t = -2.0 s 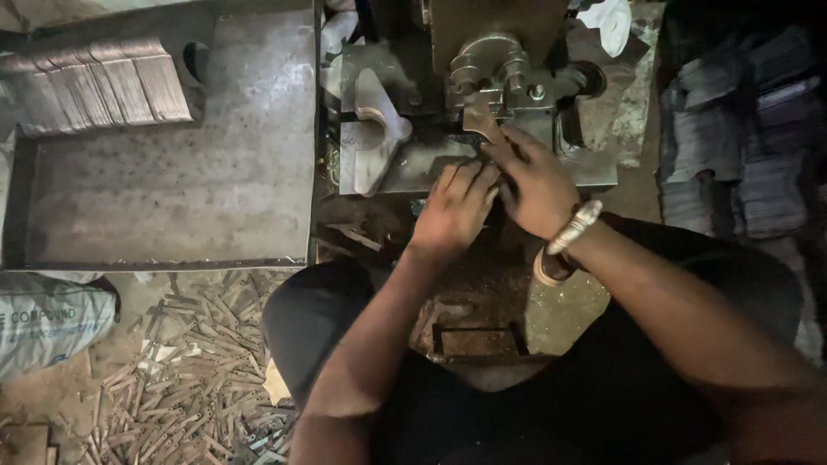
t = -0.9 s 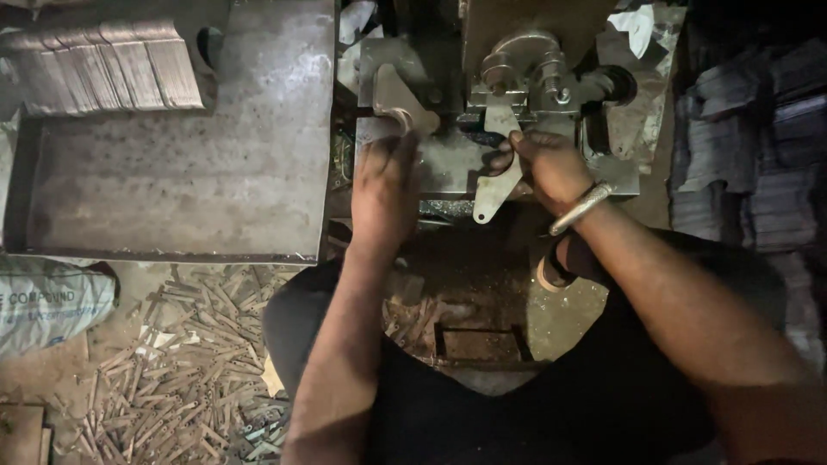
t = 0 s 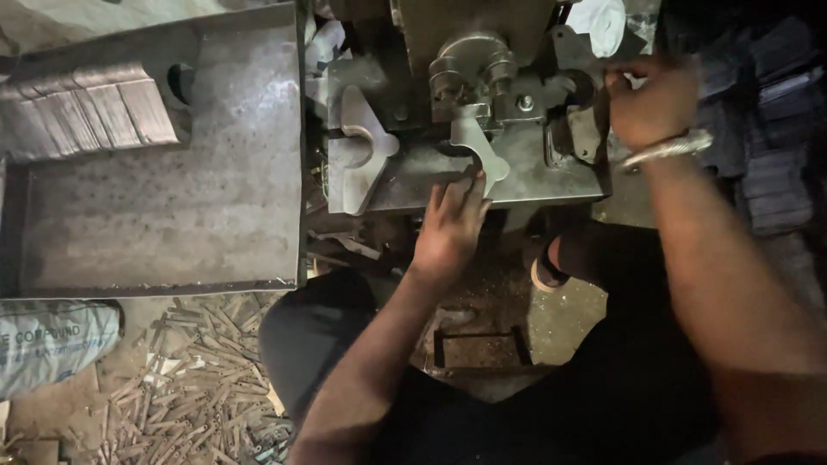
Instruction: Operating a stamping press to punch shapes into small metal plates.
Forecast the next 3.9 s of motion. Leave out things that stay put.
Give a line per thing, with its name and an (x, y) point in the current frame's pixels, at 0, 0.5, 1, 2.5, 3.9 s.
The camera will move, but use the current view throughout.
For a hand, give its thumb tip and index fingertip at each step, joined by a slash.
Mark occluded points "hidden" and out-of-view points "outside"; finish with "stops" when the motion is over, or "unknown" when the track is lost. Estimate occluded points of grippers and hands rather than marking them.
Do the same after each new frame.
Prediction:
flat Y-shaped metal plate: (490, 161) (488, 154) (460, 186) (621, 100) (611, 104)
flat Y-shaped metal plate: (380, 145) (380, 145) (380, 145) (489, 165) (483, 172)
left hand: (488, 205)/(480, 171) (488, 205)/(483, 172) (415, 205)/(402, 167) (488, 209)/(483, 176) (382, 189)/(366, 163)
right hand: (614, 77)/(617, 73) (512, 188)/(492, 153) (489, 209)/(490, 205) (629, 84)/(635, 83) (490, 152)/(482, 163)

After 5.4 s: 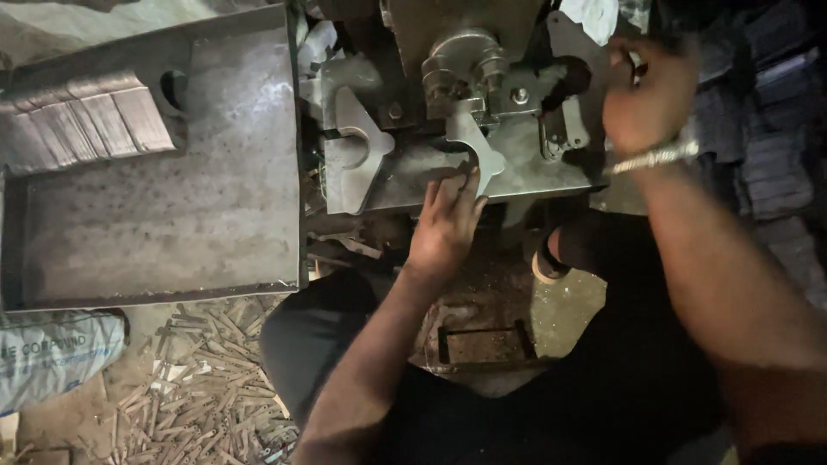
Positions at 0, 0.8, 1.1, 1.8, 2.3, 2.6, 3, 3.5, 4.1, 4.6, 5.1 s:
flat Y-shaped metal plate: (485, 158) (460, 192) (475, 166) (476, 170) (604, 94) (598, 81) (604, 84) (604, 84) (604, 84) (604, 84) hidden
flat Y-shaped metal plate: (375, 142) (375, 142) (375, 142) (442, 163) (481, 165) (485, 163) (478, 153) (475, 198) (475, 165) (515, 178) (606, 86)
flat Y-shaped metal plate: hidden hidden hidden (373, 147) (373, 147) (373, 147) (373, 147) (373, 147) (373, 147) (478, 172) (485, 164)
left hand: (485, 201)/(476, 169) (440, 226)/(419, 175) (372, 188)/(357, 162) (424, 219)/(426, 195) (480, 202)/(473, 174) (483, 204)/(476, 174) (480, 204)/(473, 174) (387, 201)/(377, 167) (374, 186)/(360, 162) (470, 225)/(471, 195) (482, 214)/(475, 175)
right hand: (618, 61)/(615, 51) (498, 213)/(496, 204) (478, 145)/(470, 156) (483, 149)/(478, 156) (624, 83)/(626, 77) (615, 66)/(620, 60) (504, 196)/(479, 163) (481, 197)/(474, 206) (479, 144)/(471, 158) (521, 171)/(526, 166) (616, 71)/(621, 66)

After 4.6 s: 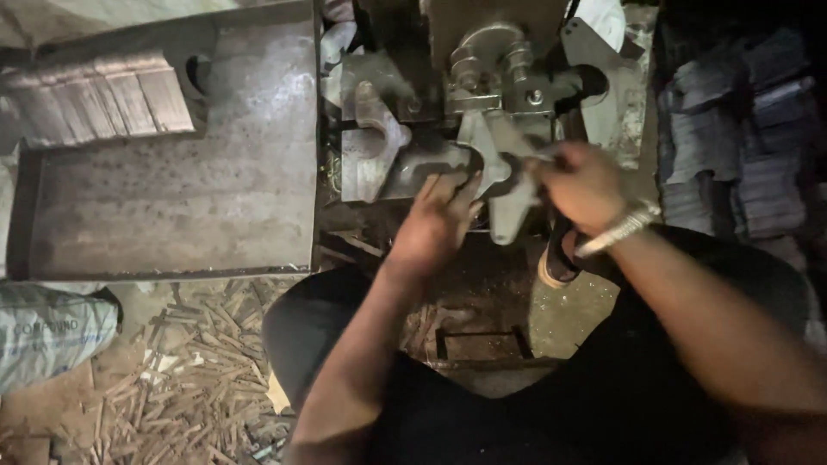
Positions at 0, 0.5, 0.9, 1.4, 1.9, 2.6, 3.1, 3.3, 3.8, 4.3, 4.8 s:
flat Y-shaped metal plate: (525, 173) (614, 90) (622, 85) (622, 85) (622, 85) (622, 85) hidden hidden hidden hidden hidden
flat Y-shaped metal plate: (491, 163) (497, 156) (496, 156) (474, 211) (487, 164) (514, 179) (618, 90) (608, 79) (618, 80) stops
flat Y-shaped metal plate: (392, 134) (392, 134) (392, 134) (392, 134) (392, 134) (488, 167) (500, 157) (495, 155) (492, 150) (493, 171) (486, 166)
left hand: (482, 211)/(484, 182) (492, 203)/(488, 165) (491, 200)/(488, 163) (451, 208)/(452, 192) (390, 176)/(376, 150) (468, 216)/(481, 185) (496, 198)/(490, 167) (491, 198)/(486, 166) (490, 200)/(486, 174) (392, 178)/(376, 148) (386, 171)/(380, 147)
right hand: (531, 166)/(536, 161) (624, 76)/(629, 72) (539, 157)/(530, 139) (499, 216)/(486, 199) (488, 138)/(482, 152) (520, 165)/(520, 163) (636, 73)/(638, 67) (624, 73)/(628, 58) (500, 187)/(482, 153) (502, 149)/(491, 158) (493, 141)/(483, 152)

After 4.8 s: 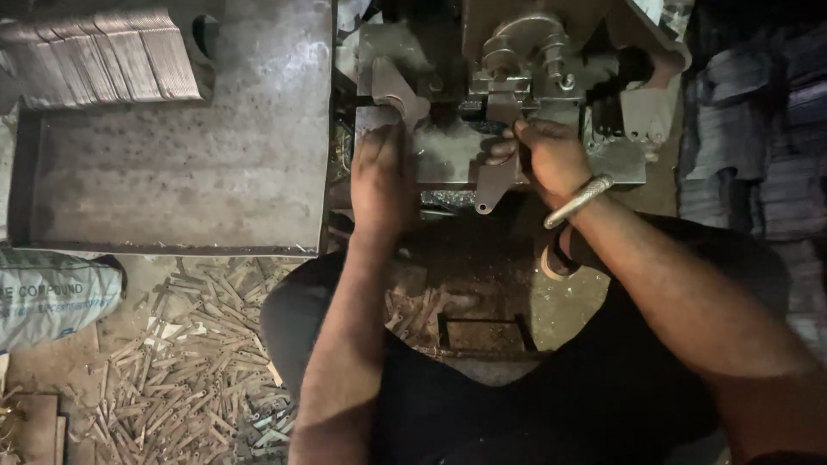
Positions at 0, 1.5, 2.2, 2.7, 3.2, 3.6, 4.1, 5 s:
flat Y-shaped metal plate: (509, 150) (667, 62) (667, 62) (667, 62) (667, 62) hidden hidden hidden
flat Y-shaped metal plate: (408, 106) (518, 133) (516, 148) (514, 147) (587, 141) (662, 68) (668, 58) (668, 58)
flat Y-shaped metal plate: hidden (409, 116) (409, 116) (409, 107) (520, 140) (527, 134) (526, 137) (509, 148)
left hand: (404, 149)/(399, 123) (516, 184)/(517, 154) (406, 154)/(391, 126) (405, 149)/(393, 122) (498, 194)/(510, 158) (521, 181)/(521, 150) (517, 187)/(522, 152) (398, 158)/(392, 129)
right hand: (520, 123)/(508, 134) (533, 171)/(523, 133) (523, 123)/(515, 135) (522, 121)/(509, 133) (600, 141)/(596, 142) (674, 53)/(691, 46) (562, 159)/(552, 138) (513, 120)/(507, 136)

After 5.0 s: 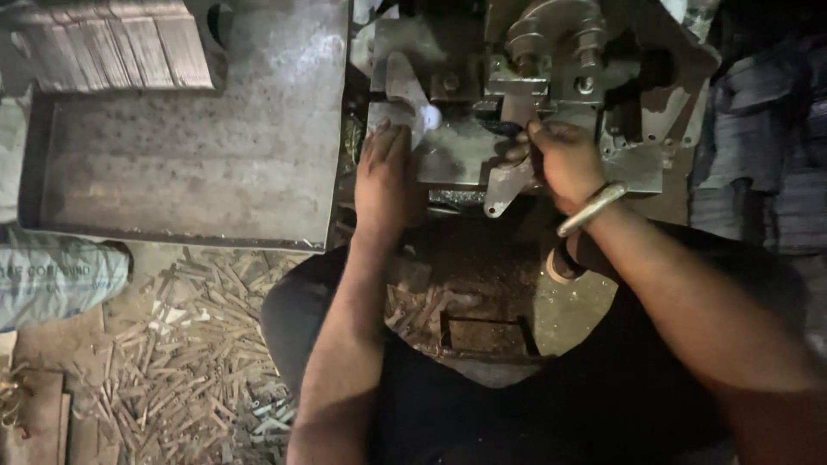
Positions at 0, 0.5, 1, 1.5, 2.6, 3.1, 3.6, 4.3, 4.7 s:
flat Y-shaped metal plate: (523, 152) (530, 146) (680, 134) (702, 74) (702, 74) (702, 74) hidden hidden hidden
flat Y-shaped metal plate: (421, 116) (469, 136) (542, 141) (541, 141) (531, 152) (535, 154) (720, 98) hidden hidden
stack of punched metal plates: (685, 78) (685, 78) (685, 78) (685, 78) (685, 78) (685, 78) (685, 78) (684, 85) (677, 115)
left hand: (411, 159)/(406, 129) (431, 185)/(450, 144) (533, 188)/(533, 155) (529, 190)/(530, 156) (410, 158)/(424, 155) (617, 386)/(651, 358) outside (759, 143)/(749, 75) (676, 154)/(673, 128)
right hand: (530, 124)/(522, 141) (542, 123)/(542, 141) (711, 113)/(715, 112) (718, 64)/(734, 43) (538, 123)/(525, 138) (548, 131)/(538, 138) (748, 80)/(752, 76) (710, 64)/(707, 59) (719, 65)/(715, 49)

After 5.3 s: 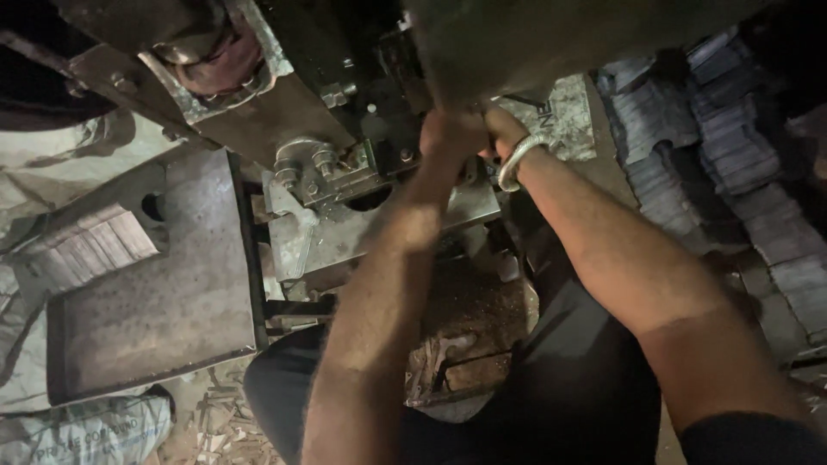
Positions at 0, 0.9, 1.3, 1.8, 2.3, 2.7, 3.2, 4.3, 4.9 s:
stack of punched metal plates: (478, 134) (435, 149) (428, 154) (428, 151) (424, 150) (421, 148) (422, 152) (434, 129) (428, 149)
left hand: (485, 137)/(477, 122) (435, 160)/(412, 120) (415, 141)/(409, 126) (411, 139)/(410, 124) (410, 142)/(402, 130) (409, 140)/(411, 127) (412, 137)/(412, 130) (412, 139)/(407, 121) (428, 338)/(425, 323)
right hand: (472, 97)/(465, 108) (440, 118)/(448, 118) (430, 156)/(431, 123) (426, 159)/(425, 118) (411, 159)/(419, 128) (413, 154)/(421, 124) (414, 155)/(420, 127) (398, 147)/(435, 132) (405, 151)/(449, 133)

